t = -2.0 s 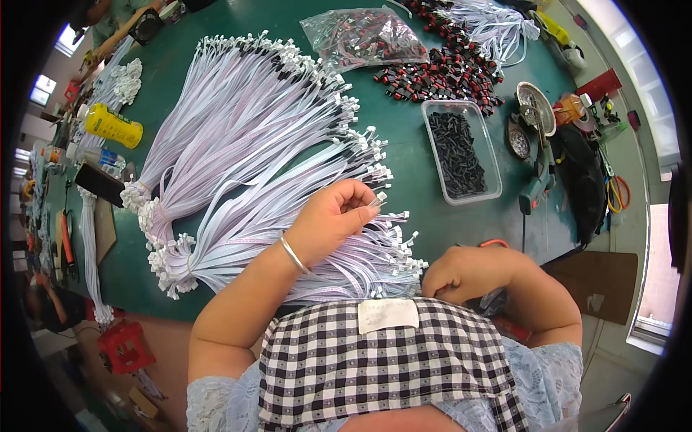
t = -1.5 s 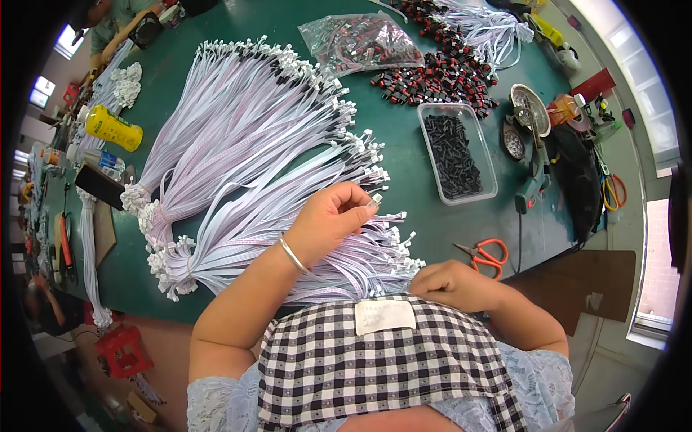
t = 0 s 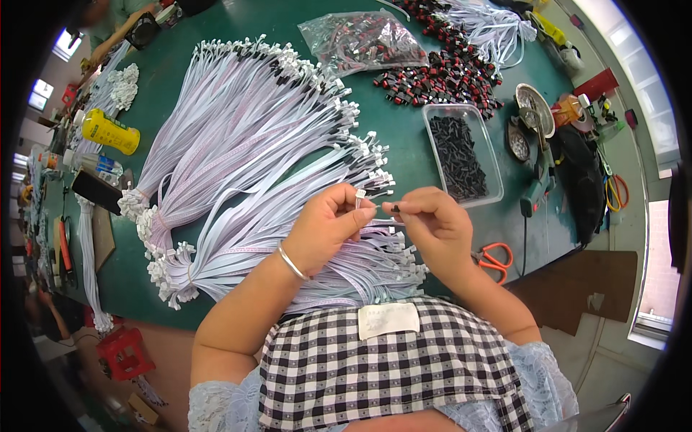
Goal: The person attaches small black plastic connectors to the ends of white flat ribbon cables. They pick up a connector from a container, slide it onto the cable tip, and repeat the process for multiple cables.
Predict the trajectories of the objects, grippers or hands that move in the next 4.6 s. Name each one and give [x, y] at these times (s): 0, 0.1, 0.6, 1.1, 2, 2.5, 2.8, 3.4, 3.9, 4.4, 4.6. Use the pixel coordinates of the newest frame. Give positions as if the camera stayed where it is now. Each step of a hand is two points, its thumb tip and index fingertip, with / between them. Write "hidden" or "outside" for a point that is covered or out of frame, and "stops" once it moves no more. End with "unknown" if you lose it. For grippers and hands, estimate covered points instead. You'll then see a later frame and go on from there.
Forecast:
white flat ribbon cable: [359, 200] [359, 200] [361, 199] [362, 200] [378, 208] [385, 203] [353, 143] hidden hidden hidden hidden
left hand: [372, 211]/[367, 209] [372, 209]/[366, 208] [372, 213]/[371, 208] [373, 213]/[372, 209] [366, 227]/[372, 207] [366, 222]/[367, 202] [349, 162]/[349, 155] [362, 216]/[365, 210] [365, 223]/[372, 215] [379, 217]/[382, 214] [378, 219]/[381, 213]
right hand: [404, 216]/[403, 209] [402, 216]/[400, 207] [395, 213]/[395, 204] [391, 213]/[393, 204] [395, 214]/[393, 205] [386, 216]/[387, 175] [445, 159]/[442, 143] [455, 162]/[457, 157] [458, 163]/[457, 154] [467, 154]/[459, 144] [466, 161]/[463, 153]

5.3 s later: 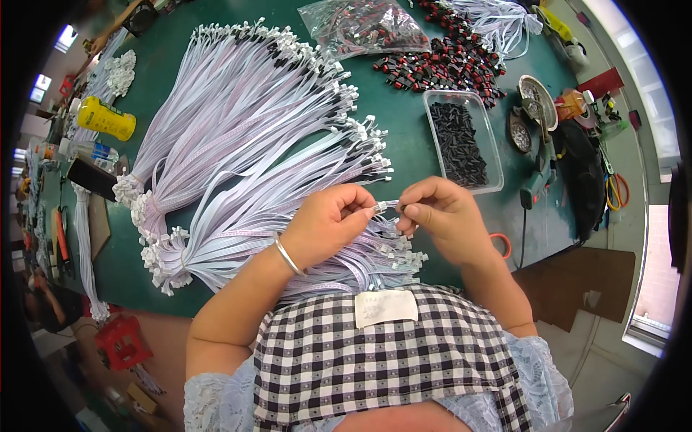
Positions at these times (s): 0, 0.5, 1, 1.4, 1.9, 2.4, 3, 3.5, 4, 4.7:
white flat ribbon cable: [379, 206] [372, 199] [372, 204] [370, 200] [366, 196] [366, 196] [371, 202] [384, 214] [355, 147] hidden
small black connector sleeve: [400, 203] [402, 200] [396, 202] [391, 204] [389, 203] [381, 202] [377, 209] hidden hidden hidden
left hand: [371, 214]/[371, 212] [371, 209]/[375, 212] [372, 219]/[374, 218] [369, 211]/[370, 209] [368, 209]/[368, 204] [369, 208]/[369, 205] [371, 215]/[371, 207] [362, 215]/[362, 196] [346, 162]/[345, 157] [370, 206]/[376, 201]
right hand: [407, 208]/[402, 199] [408, 205]/[403, 192] [394, 220]/[383, 212] [398, 211]/[395, 197] [394, 203]/[391, 191] [386, 205]/[385, 195] [384, 209]/[382, 203] [382, 214]/[380, 178] [462, 155]/[461, 144] [457, 160]/[456, 153]

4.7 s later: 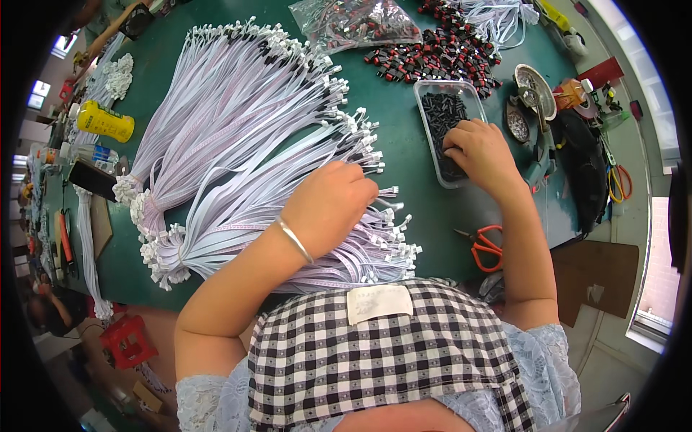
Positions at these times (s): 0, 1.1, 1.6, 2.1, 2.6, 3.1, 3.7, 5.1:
white flat ribbon cable: [377, 199] [362, 197] [356, 183] [362, 187] [365, 194] [366, 194] [365, 193] [362, 187]
left hand: [363, 200]/[369, 194] [377, 206]/[380, 207] [362, 197]/[369, 196] [367, 200]/[369, 199] [367, 206]/[369, 203] [368, 206]/[367, 202] [367, 206]/[365, 205] [367, 203]/[369, 198]
right hand: [453, 152]/[451, 145] [384, 190]/[382, 182] [390, 225]/[386, 215] [388, 197]/[386, 186] [390, 200]/[387, 193] [387, 207]/[383, 199] [405, 191]/[405, 182] [386, 201]/[384, 195]

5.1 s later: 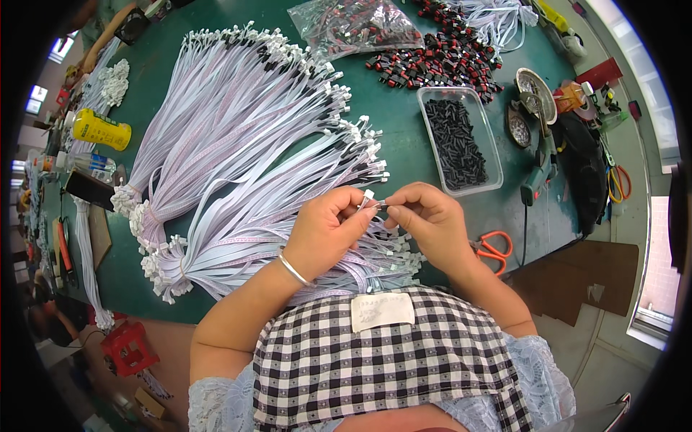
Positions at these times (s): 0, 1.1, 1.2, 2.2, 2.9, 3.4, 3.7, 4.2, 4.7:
white flat ribbon cable: [367, 198] [393, 199] [392, 190] hidden hidden hidden hidden hidden hidden
white flat ribbon cable: hidden hidden hidden [378, 196] [371, 213] [375, 227] [374, 221] [375, 227] [371, 218]
small black connector sleeve: hidden hidden hidden hidden [419, 192] [392, 206] [376, 214] [379, 211] [382, 208]
left hand: [371, 214]/[373, 208] [366, 208]/[369, 183] [366, 200]/[368, 179] [359, 202]/[367, 196] [363, 219]/[362, 216] [363, 230]/[365, 228] [363, 225]/[364, 222] [365, 226]/[365, 224] [364, 223]/[362, 219]
right hand: [391, 211]/[388, 205] [390, 207]/[388, 167] [393, 201]/[392, 159] [456, 152]/[451, 151] [428, 194]/[421, 186] [382, 225]/[375, 219] [381, 216]/[378, 210] [383, 220]/[379, 212] [386, 210]/[383, 200]

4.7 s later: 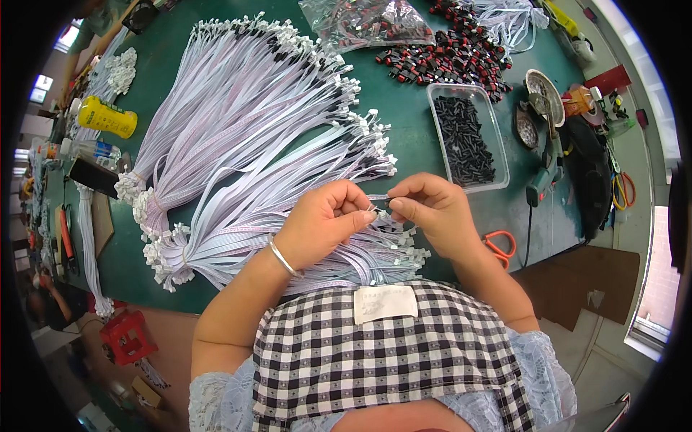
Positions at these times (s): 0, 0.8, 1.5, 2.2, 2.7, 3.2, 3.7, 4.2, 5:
white flat ribbon cable: [376, 212] [375, 214] [374, 219] [374, 220] [370, 214] [347, 111] hidden hidden hidden
small black connector sleeve: [388, 202] [379, 205] [376, 212] hidden hidden hidden hidden hidden hidden
white flat ribbon cable: [379, 197] [379, 197] [379, 197] [379, 197] [379, 197] [379, 197] [403, 197] [407, 214] [390, 207]
left hand: [370, 217]/[367, 212] [371, 217]/[368, 212] [367, 224]/[370, 213] [362, 223]/[371, 194] [366, 222]/[374, 197] [342, 137]/[335, 129] [382, 193]/[386, 185] [387, 225]/[386, 215] [382, 220]/[382, 209]
right hand: [392, 205]/[389, 194] [388, 210]/[384, 199] [389, 214]/[384, 206] [385, 219]/[379, 207] [382, 217]/[378, 209] [472, 145]/[470, 131] [462, 137]/[456, 130] [460, 158]/[456, 149] [412, 219]/[408, 205]

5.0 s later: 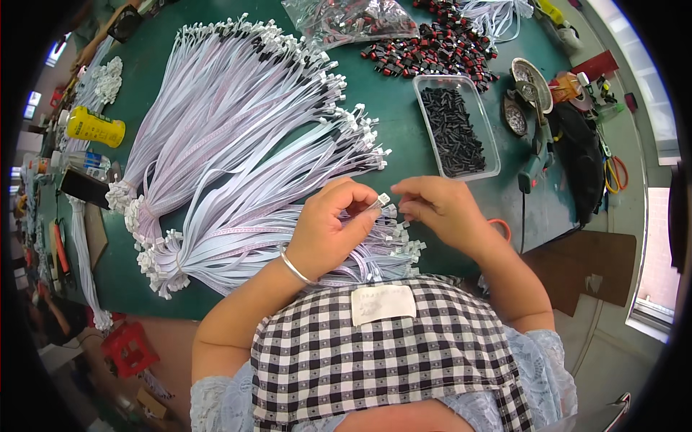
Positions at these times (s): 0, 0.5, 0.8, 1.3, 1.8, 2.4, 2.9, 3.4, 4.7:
white flat ribbon cable: [381, 201] [382, 200] [380, 202] [363, 195] [367, 194] [367, 194] [369, 197] [367, 196] [381, 204]
small black connector sleeve: hidden hidden [393, 192] [392, 201] [384, 203] [383, 201] [384, 205] [383, 202] hidden
right hand: [404, 212]/[399, 199] [427, 214]/[421, 206] [399, 198]/[394, 182] [400, 205]/[397, 194] [396, 207]/[393, 198] [392, 204]/[389, 196] [394, 204]/[392, 199] [394, 202]/[391, 196] [399, 210]/[394, 194]

